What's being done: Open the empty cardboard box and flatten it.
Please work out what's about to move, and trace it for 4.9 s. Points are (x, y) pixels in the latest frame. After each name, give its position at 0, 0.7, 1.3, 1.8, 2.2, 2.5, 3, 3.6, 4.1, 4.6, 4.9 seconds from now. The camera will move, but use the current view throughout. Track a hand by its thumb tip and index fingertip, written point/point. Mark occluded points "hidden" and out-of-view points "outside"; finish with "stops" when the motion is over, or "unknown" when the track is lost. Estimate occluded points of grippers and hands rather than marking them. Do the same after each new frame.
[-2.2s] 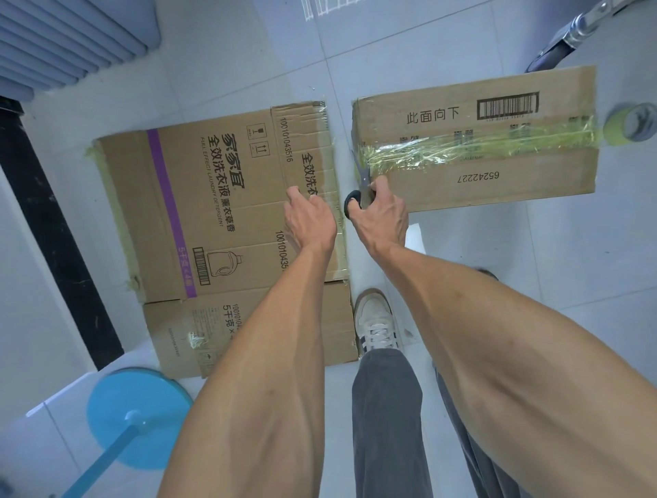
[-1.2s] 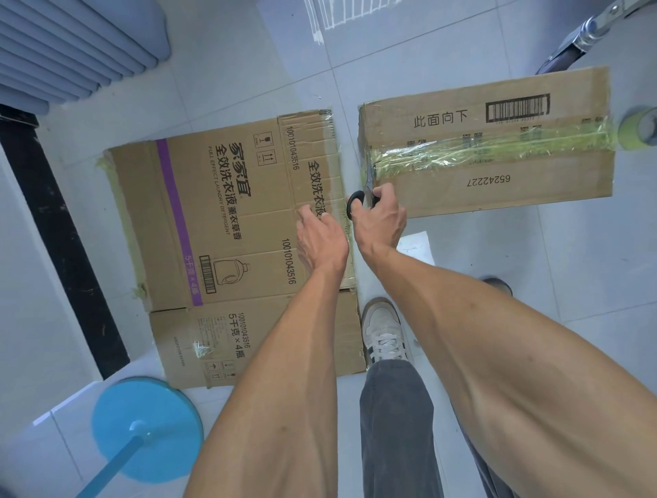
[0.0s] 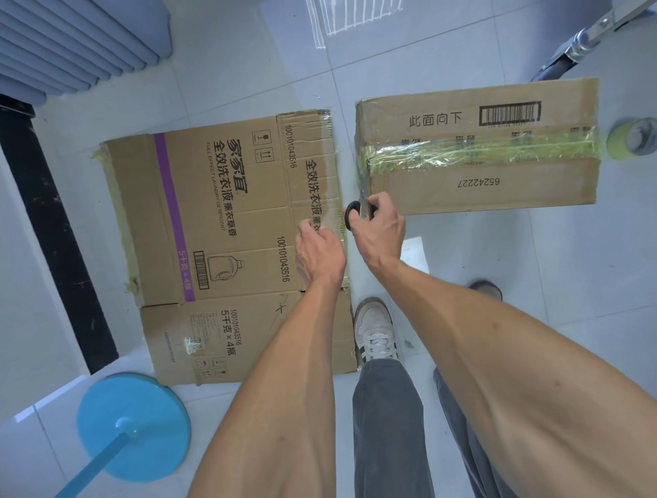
black-handled scissors: (363, 203) (370, 191) (370, 179) (364, 182) (367, 197) (457, 165) (473, 149) (473, 147) (462, 164) (386, 182) (282, 222)
left hand: (315, 230)/(304, 223) (324, 234)/(313, 226) (316, 200)/(304, 194) (322, 205)/(312, 202) (324, 209)/(311, 196) (348, 166)/(342, 141) (400, 164)/(406, 90) (403, 127)/(400, 100) (388, 111)/(389, 131) (399, 202)/(402, 205) (294, 238)/(299, 233)
right hand: (353, 207)/(364, 210) (370, 197)/(372, 194) (387, 189)/(381, 183) (362, 187)/(374, 178) (360, 208)/(376, 200) (445, 178)/(460, 174) (465, 160)/(476, 151) (461, 162)/(478, 148) (444, 179)/(463, 192) (412, 196)/(404, 204) (325, 219)/(313, 213)

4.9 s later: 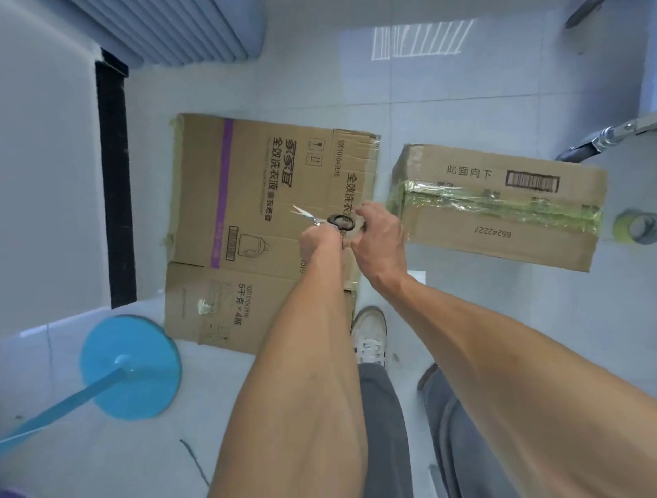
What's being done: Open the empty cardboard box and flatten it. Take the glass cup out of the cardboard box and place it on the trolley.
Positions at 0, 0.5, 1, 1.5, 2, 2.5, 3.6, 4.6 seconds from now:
black-handled scissors: (325, 220) (335, 287) (382, 262) hidden hidden hidden hidden hidden
cardboard box with yellow tape: (498, 207) (498, 207) (498, 207) (498, 207) (491, 206) (492, 199) (479, 226) (501, 208)
left hand: (331, 235)/(336, 233) (331, 298)/(335, 292) (374, 273)/(374, 263) (424, 207)/(430, 192) (474, 218)/(468, 216) (473, 236)/(472, 199) (454, 266)/(455, 270) (480, 177)/(488, 122)
right hand: (365, 226)/(356, 219) (385, 293)/(379, 287) (423, 287)/(421, 287) (485, 224)/(478, 224) (513, 219)/(511, 209) (509, 232)/(519, 213) (507, 274)/(509, 263) (545, 202)/(575, 152)

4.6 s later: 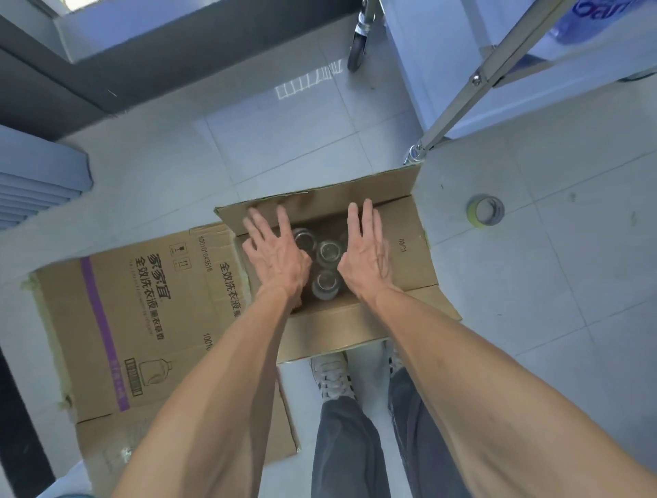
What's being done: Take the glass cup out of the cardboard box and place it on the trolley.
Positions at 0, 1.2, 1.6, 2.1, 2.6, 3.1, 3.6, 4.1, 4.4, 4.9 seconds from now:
cardboard box with yellow tape: (339, 262) (333, 257) (333, 259) (337, 262) (325, 260) (337, 253) stops
left hand: (293, 254)/(275, 206) (314, 250)/(311, 222) (307, 279)/(300, 275) (245, 282)/(229, 278) (279, 279)/(251, 257) (323, 277)/(325, 264) (324, 275)/(327, 269) (326, 273)/(330, 271) (328, 279)/(330, 263) (358, 265)/(350, 269)
right hand: (355, 255)/(357, 206) (334, 268)/(334, 259) (364, 277)/(377, 272) (413, 243)/(428, 232) (388, 261)/(387, 242) (398, 262)/(397, 250) (401, 259)/(397, 248) (402, 253)/(397, 251) (406, 260)/(395, 251) (398, 264)/(402, 263)

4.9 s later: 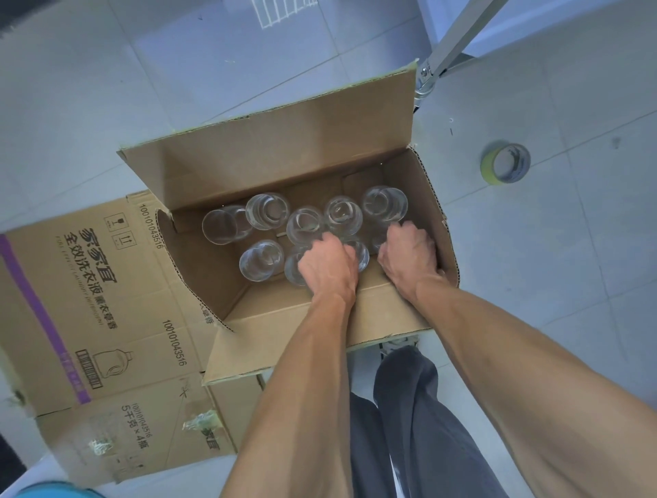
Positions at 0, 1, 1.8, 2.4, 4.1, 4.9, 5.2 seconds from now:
clear glass cup: (306, 226) (306, 217) (348, 216) outside (584, 12) outside outside
clear glass cup: (385, 204) (388, 192) (438, 197) outside hidden hidden outside
left hand: (339, 244)/(330, 247) (321, 220)/(323, 217) (309, 208)/(319, 207) outside outside unknown
right hand: (392, 241)/(397, 238) (379, 187)/(378, 189) (530, 143)/(496, 130) outside unknown

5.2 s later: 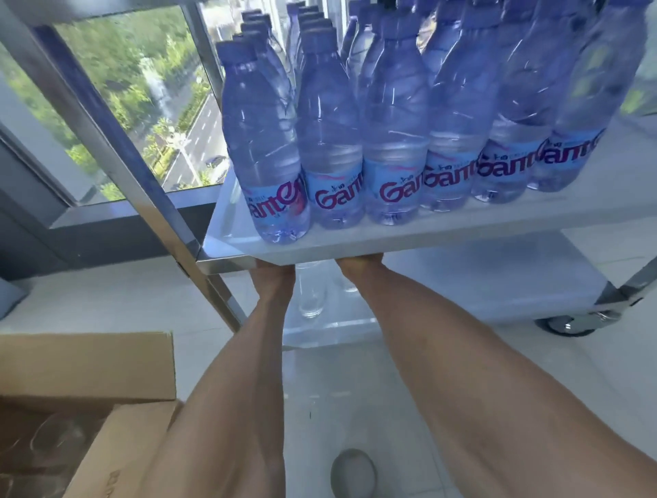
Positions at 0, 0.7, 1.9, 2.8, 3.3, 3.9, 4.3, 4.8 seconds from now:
clear glass cup: (309, 293) (309, 291) (296, 272) (294, 235) (291, 222) (293, 236) stops
clear glass cup: (351, 281) (343, 272) (346, 262) (334, 233) (331, 218) (332, 239) hidden hidden
left hand: (293, 249)/(281, 243) (270, 260)/(297, 261) (318, 280)/(284, 264) (301, 227)/(289, 226) (298, 219)/(274, 213) (296, 255)/(280, 243) (256, 339)/(257, 343) outside
right hand: (367, 224)/(354, 219) (323, 257)/(355, 229) (332, 268)/(365, 240) (322, 225)/(346, 209) (327, 217)/(350, 200) (337, 258)/(341, 237) (321, 328)/(321, 320) outside

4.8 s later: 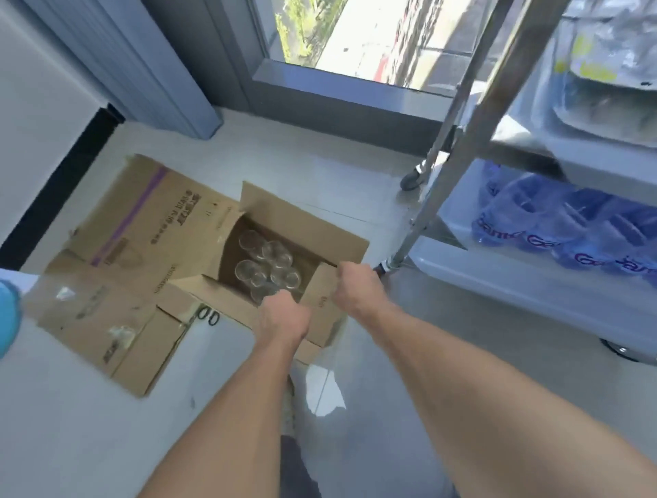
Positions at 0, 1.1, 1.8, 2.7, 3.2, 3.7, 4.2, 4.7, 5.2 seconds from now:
clear glass cup: (249, 272) (248, 264) (245, 260) (303, 273) (413, 331) (488, 283) (490, 267) (463, 260) (464, 245)
clear glass cup: hidden (285, 274) (283, 269) (350, 263) (458, 332) (523, 290) (520, 276) (500, 264) (497, 244)
left hand: (295, 309)/(292, 309) (264, 272)/(238, 264) (252, 270)/(234, 257) (310, 287)/(286, 271) (418, 338)/(399, 317) (489, 303)/(473, 275) (492, 273)/(479, 245) (471, 245)/(465, 224) (478, 240)/(470, 212)
right hand: (343, 290)/(339, 286) (274, 287)/(282, 260) (279, 280)/(284, 261) (351, 278)/(360, 259) (452, 342)/(465, 322) (507, 297)/(535, 284) (510, 274)/(532, 259) (492, 241)/(505, 225) (489, 239)/(518, 229)

